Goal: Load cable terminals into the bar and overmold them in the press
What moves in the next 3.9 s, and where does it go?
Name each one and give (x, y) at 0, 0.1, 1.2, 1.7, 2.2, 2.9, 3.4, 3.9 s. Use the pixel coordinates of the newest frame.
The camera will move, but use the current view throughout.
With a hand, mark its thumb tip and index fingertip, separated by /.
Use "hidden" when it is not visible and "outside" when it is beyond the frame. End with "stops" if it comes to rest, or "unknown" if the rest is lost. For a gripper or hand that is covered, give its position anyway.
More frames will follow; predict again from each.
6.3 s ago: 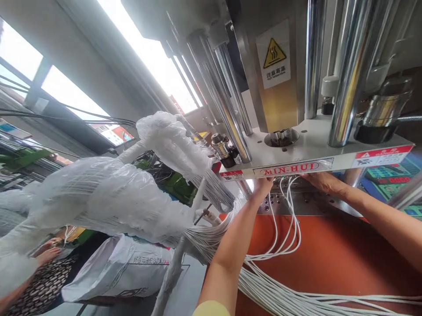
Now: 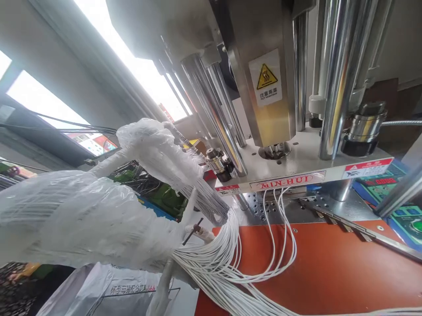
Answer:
small bunch of white cables: hidden hidden hidden outside (352, 315) (312, 312) outside outside

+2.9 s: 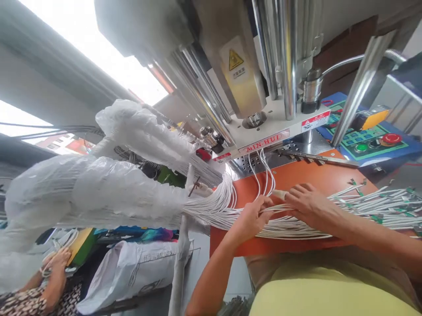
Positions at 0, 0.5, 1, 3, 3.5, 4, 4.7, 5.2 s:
slotted metal terminal bar: (316, 159) (316, 159) (316, 159) (300, 171) stops
small bunch of white cables: (277, 208) (288, 209) (305, 205) (287, 227) (289, 229) (292, 220) (295, 212) (293, 211)
left hand: (271, 213)/(271, 212) (277, 229)/(270, 239) (312, 212)/(318, 218) (307, 187)/(310, 189) (308, 185)/(310, 189) (306, 182)/(306, 183) (291, 173)/(292, 179) (299, 176)/(294, 180)
right hand: (290, 205)/(287, 205) (319, 186)/(310, 190) (320, 191)/(298, 177) (311, 185)/(306, 182) (309, 184)/(303, 178) (303, 189)/(301, 179) stops

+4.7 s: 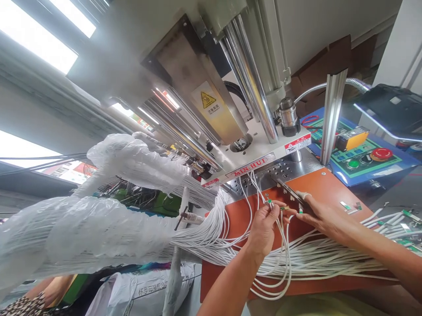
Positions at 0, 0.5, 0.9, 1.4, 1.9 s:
left hand: (280, 205)/(284, 208) (289, 207)/(286, 209) (289, 209)/(294, 207) (289, 206)/(294, 208) (287, 211)/(294, 210)

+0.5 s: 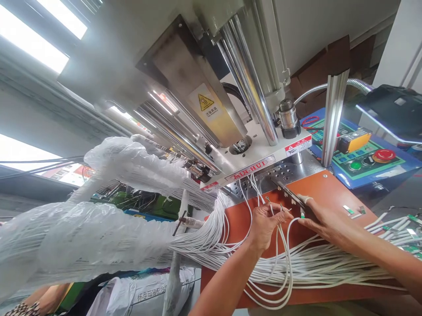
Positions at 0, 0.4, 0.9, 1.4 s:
left hand: (291, 211)/(287, 213) (290, 213)/(296, 211) stops

